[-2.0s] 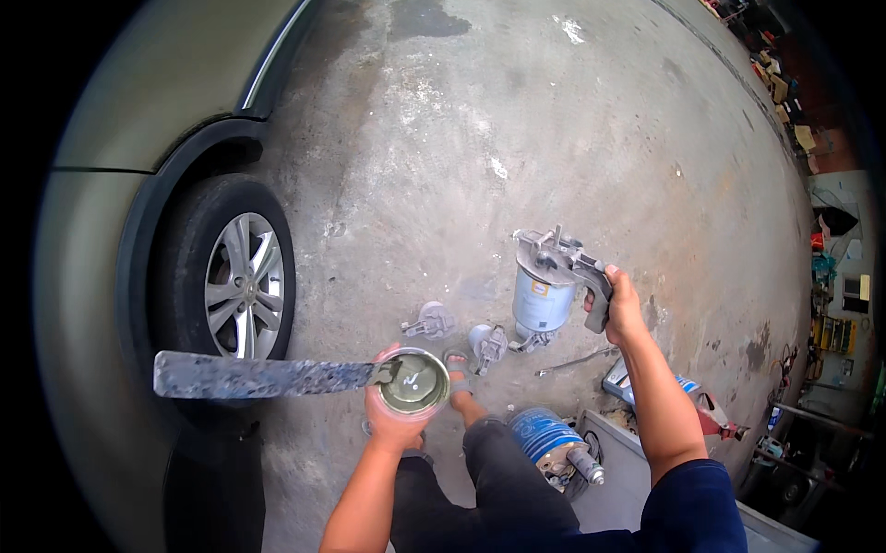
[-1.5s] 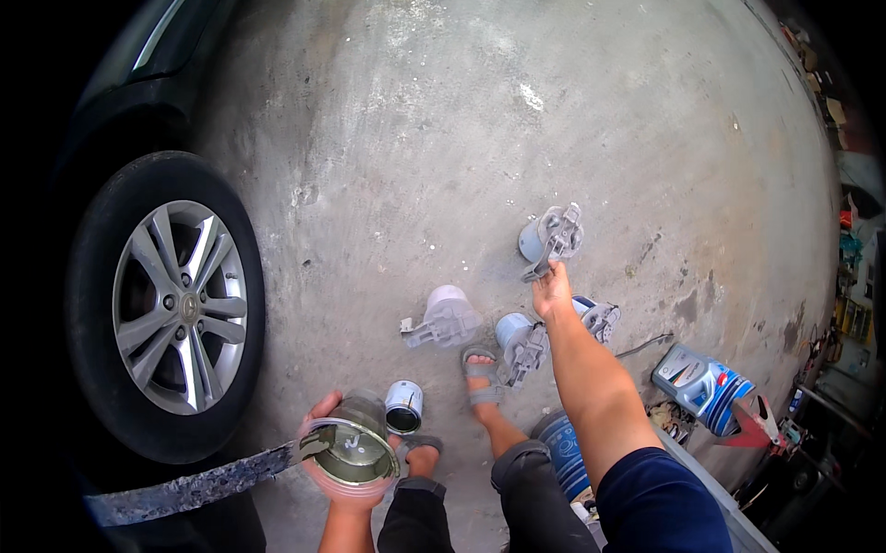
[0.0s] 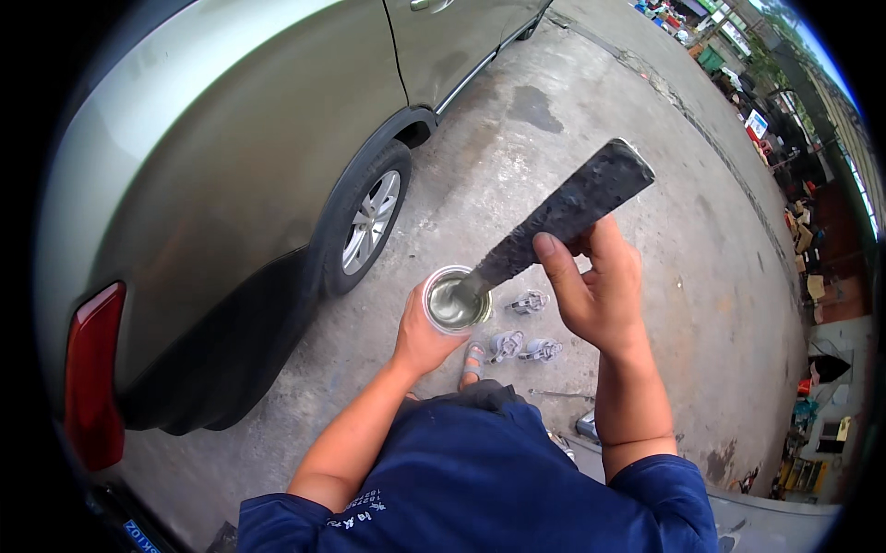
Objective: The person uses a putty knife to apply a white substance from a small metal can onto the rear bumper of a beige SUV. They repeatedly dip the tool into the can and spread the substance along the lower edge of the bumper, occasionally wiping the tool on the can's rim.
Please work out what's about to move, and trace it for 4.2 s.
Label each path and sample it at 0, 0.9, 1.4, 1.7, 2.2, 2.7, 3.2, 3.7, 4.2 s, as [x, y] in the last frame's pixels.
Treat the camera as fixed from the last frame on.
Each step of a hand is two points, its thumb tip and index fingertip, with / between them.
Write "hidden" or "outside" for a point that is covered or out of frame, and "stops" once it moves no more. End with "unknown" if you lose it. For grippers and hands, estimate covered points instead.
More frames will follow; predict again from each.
clear plastic paint cup: [455, 300] [471, 291] [475, 290] [477, 295] [477, 295] [475, 300] [487, 302] [485, 317] [484, 318]
paint-crusted metal stirring stick: [556, 221] [600, 227] [558, 292] [544, 287] [587, 212] [595, 279] [551, 247] [617, 251] [534, 323]
left hand: [473, 327]/[446, 277] [490, 319]/[464, 272] [491, 318]/[470, 269] [490, 326]/[476, 273] [490, 322]/[476, 270] [491, 331]/[474, 272] [499, 333]/[485, 279] [492, 353]/[488, 291] [493, 354]/[492, 290]
right hand: [537, 241]/[558, 236] [590, 235]/[595, 218] [538, 310]/[545, 290] [531, 313]/[545, 293] [572, 236]/[581, 215] [580, 291]/[587, 274] [542, 279]/[549, 262] [597, 271]/[601, 254] [527, 339]/[530, 325]

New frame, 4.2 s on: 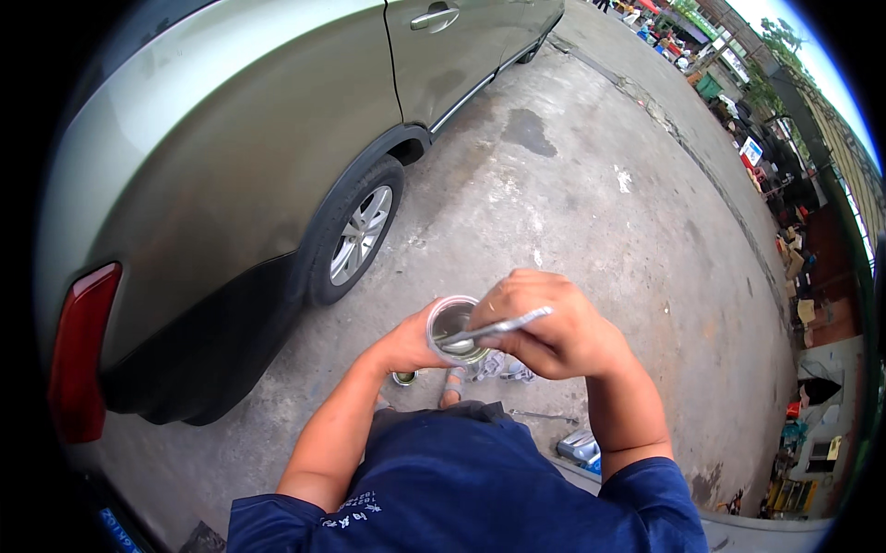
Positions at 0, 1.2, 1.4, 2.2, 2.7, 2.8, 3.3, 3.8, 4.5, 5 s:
clear plastic paint cup: [457, 329] [436, 305] [441, 301] [447, 312] [438, 298] [439, 297] [433, 288] [449, 295] [458, 302] [446, 298]
paint-crusted metal stirring stick: [494, 328] [548, 303] [510, 216] [454, 264] [541, 285] [544, 218] [449, 283] [580, 239] [586, 229] [478, 289]
left hand: [464, 364]/[466, 303] [449, 336]/[436, 282] [456, 331]/[440, 278] [471, 330]/[453, 278] [457, 328]/[443, 277] [457, 329]/[442, 276] [458, 321]/[444, 269] [466, 328]/[453, 271] [469, 335]/[461, 279] [463, 337]/[456, 278]
right hand: [487, 343]/[489, 328] [528, 312]/[530, 300] [497, 254]/[506, 235] [462, 291]/[485, 281] [531, 302]/[530, 286] [538, 240]/[536, 220] [467, 288]/[467, 273] [562, 260]/[554, 241] [569, 249]/[564, 231] [474, 306]/[475, 294]

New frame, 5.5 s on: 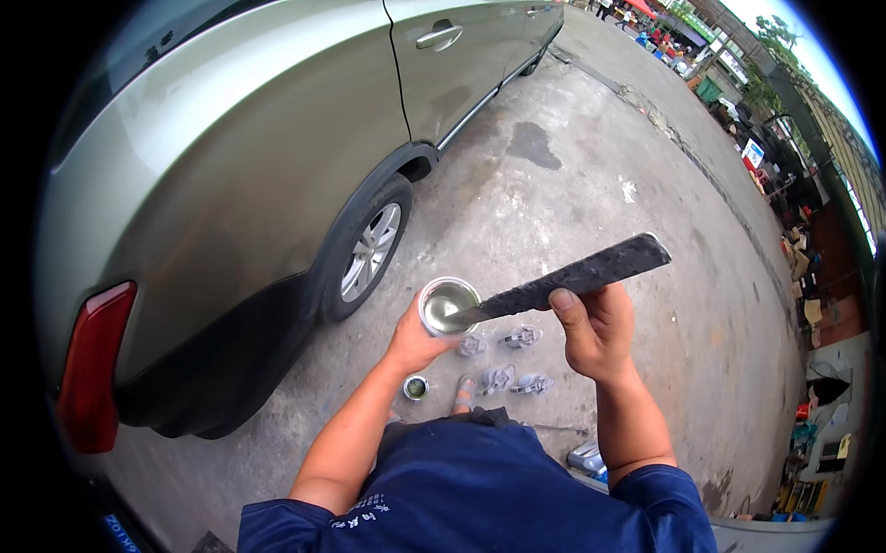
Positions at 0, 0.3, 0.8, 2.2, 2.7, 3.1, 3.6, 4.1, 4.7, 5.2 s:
clear plastic paint cup: [450, 307] [457, 310] [465, 318] [447, 296] [402, 295] [326, 303] [275, 266] [217, 265] [246, 326] [243, 469]
paint-crusted metal stirring stick: [565, 282] [509, 307] [571, 235] [571, 250] [522, 240] [451, 217] [347, 138] [233, 138] [164, 208] [138, 435]
left hand: [463, 337]/[447, 288] [471, 340]/[456, 290] [478, 351]/[467, 293] [465, 321]/[439, 273] [426, 318]/[390, 270] [357, 326]/[305, 275] [308, 277]/[251, 258] [248, 260]/[196, 267] [281, 330]/[222, 315] [266, 457]/[219, 473]
right hand: [554, 295]/[555, 282] [495, 325]/[495, 306] [557, 249]/[558, 239] [613, 235]/[609, 237] [623, 216]/[616, 210] [554, 176]/[546, 173] [402, 74]/[399, 69] [241, 98]/[247, 102] [150, 186]/[142, 182] [124, 336]/[90, 279]

